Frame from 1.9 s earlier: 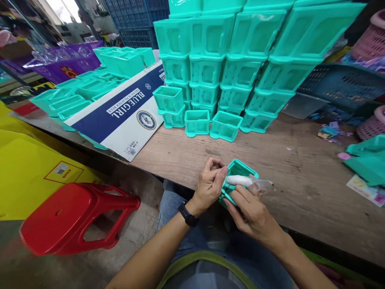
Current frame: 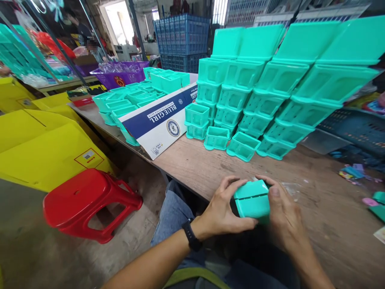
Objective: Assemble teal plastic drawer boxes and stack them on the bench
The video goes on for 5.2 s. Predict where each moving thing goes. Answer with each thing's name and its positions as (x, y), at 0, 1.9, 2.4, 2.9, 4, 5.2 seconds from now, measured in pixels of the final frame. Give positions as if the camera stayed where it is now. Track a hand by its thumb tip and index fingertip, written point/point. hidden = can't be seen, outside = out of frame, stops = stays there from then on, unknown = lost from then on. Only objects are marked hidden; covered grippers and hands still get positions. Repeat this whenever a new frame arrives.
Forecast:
teal plastic drawer box: (251, 200) hidden hidden (241, 190) (241, 202) (262, 208)
white tool in clear plastic wrap: (288, 189) hidden hidden (276, 197) (261, 181) (276, 179)

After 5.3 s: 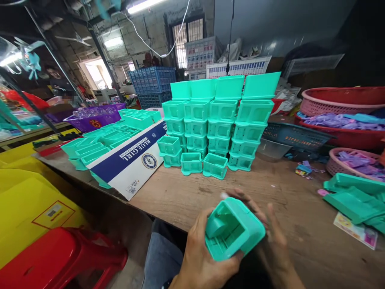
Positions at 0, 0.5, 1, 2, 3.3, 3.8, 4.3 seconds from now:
teal plastic drawer box: (234, 230) (224, 235) (233, 228) (223, 217) (225, 215) (207, 194) (193, 177)
white tool in clear plastic wrap: (227, 197) (240, 208) (220, 200) (245, 189) hidden hidden hidden
left hand: (235, 254)/(223, 214) (228, 258)/(228, 220) (237, 256)/(215, 196) (221, 241)/(210, 194) (216, 226)/(218, 207) unknown
right hand: (267, 204)/(233, 194) (232, 229)/(217, 206) (258, 208)/(234, 198) (250, 205)/(236, 191) unknown

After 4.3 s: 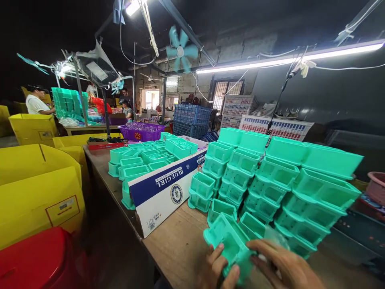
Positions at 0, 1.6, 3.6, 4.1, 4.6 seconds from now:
teal plastic drawer box: (230, 244) (226, 198) stops
left hand: (225, 276)/(234, 270) outside unknown

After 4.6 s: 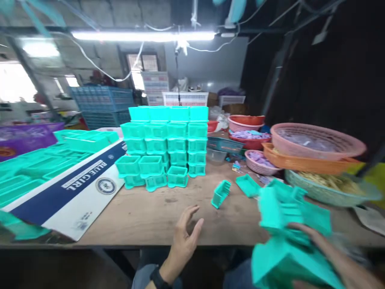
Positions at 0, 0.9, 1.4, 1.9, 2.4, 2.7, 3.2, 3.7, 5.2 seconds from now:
white tool in clear plastic wrap: hidden (234, 215) (238, 203) (214, 209) (237, 199) (223, 223) (227, 217) (230, 210) (201, 215)
teal plastic box half: (221, 193) (221, 193) (221, 193) (221, 193) (236, 190) (226, 209) (222, 213) (213, 221) (195, 220)
teal plastic box half: (289, 215) (203, 205) (183, 215) (185, 210) (181, 215) (185, 219) (185, 219) (181, 221) (182, 222)
teal plastic box half: (289, 261) (212, 221) (217, 188) stops
left hand: (200, 217)/(199, 208) (194, 203)/(188, 198) (180, 207)/(175, 202) (175, 222)/(170, 225) (178, 220)/(177, 220) (193, 236)/(179, 204) (195, 239)/(182, 194) (191, 242)/(176, 198) (192, 244)/(178, 201)
right hand: (271, 264)/(264, 220) (207, 228)/(219, 201) (216, 199)/(222, 187) (202, 221)/(197, 211) (233, 189)/(232, 191) (224, 224)/(221, 215) (223, 209)/(228, 202) (211, 232)/(211, 228) (193, 246)/(196, 197)

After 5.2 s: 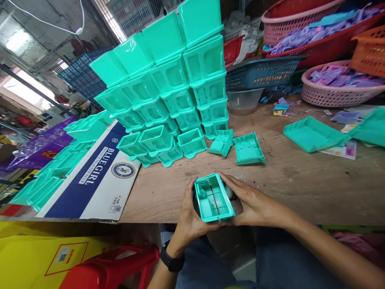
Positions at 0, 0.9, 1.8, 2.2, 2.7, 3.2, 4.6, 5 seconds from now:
teal plastic box half: (222, 195) (222, 196) (223, 198) (222, 196) (219, 197) (219, 196) (215, 197) (209, 203)
teal plastic box half: (206, 200) (205, 200) (206, 202) (205, 202) (204, 202) (204, 202) (200, 199) (198, 195)
left hand: (223, 222)/(196, 177) (225, 222)/(198, 178) (225, 230)/(197, 179) (222, 225)/(195, 179) (221, 223)/(196, 178) (219, 224)/(195, 179) (233, 223)/(193, 185) (214, 218)/(197, 193)
right hand: (224, 221)/(218, 171) (226, 221)/(216, 171) (228, 224)/(216, 172) (230, 219)/(216, 172) (226, 220)/(215, 172) (224, 221)/(216, 172) (222, 214)/(214, 173) (223, 209)/(216, 179)

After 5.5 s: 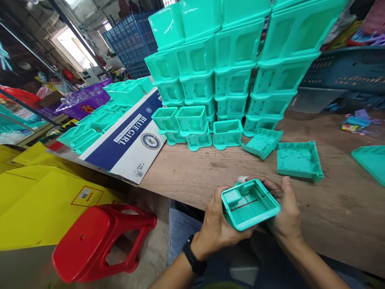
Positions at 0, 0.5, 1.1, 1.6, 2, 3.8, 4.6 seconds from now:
white tool in clear plastic wrap: (243, 180) (249, 181) (256, 182) (264, 183) (275, 180) hidden (251, 191)
teal plastic box half: (254, 212) (260, 213) (264, 213) (268, 219) (276, 221) (285, 238) (278, 238)
teal plastic box half: (247, 195) (253, 195) (252, 191) (264, 198) (268, 197) (270, 209) (265, 215)
left hand: (256, 229)/(235, 192) (252, 229)/(237, 190) (267, 230)/(241, 180) (268, 234)/(257, 192) (280, 244)/(254, 187) (273, 255)/(255, 203) (288, 254)/(265, 203)
right hand: (282, 175)/(249, 184) (291, 178)/(259, 184) (315, 181)/(276, 175) (298, 192)/(259, 186) (310, 193)/(270, 181) unknown

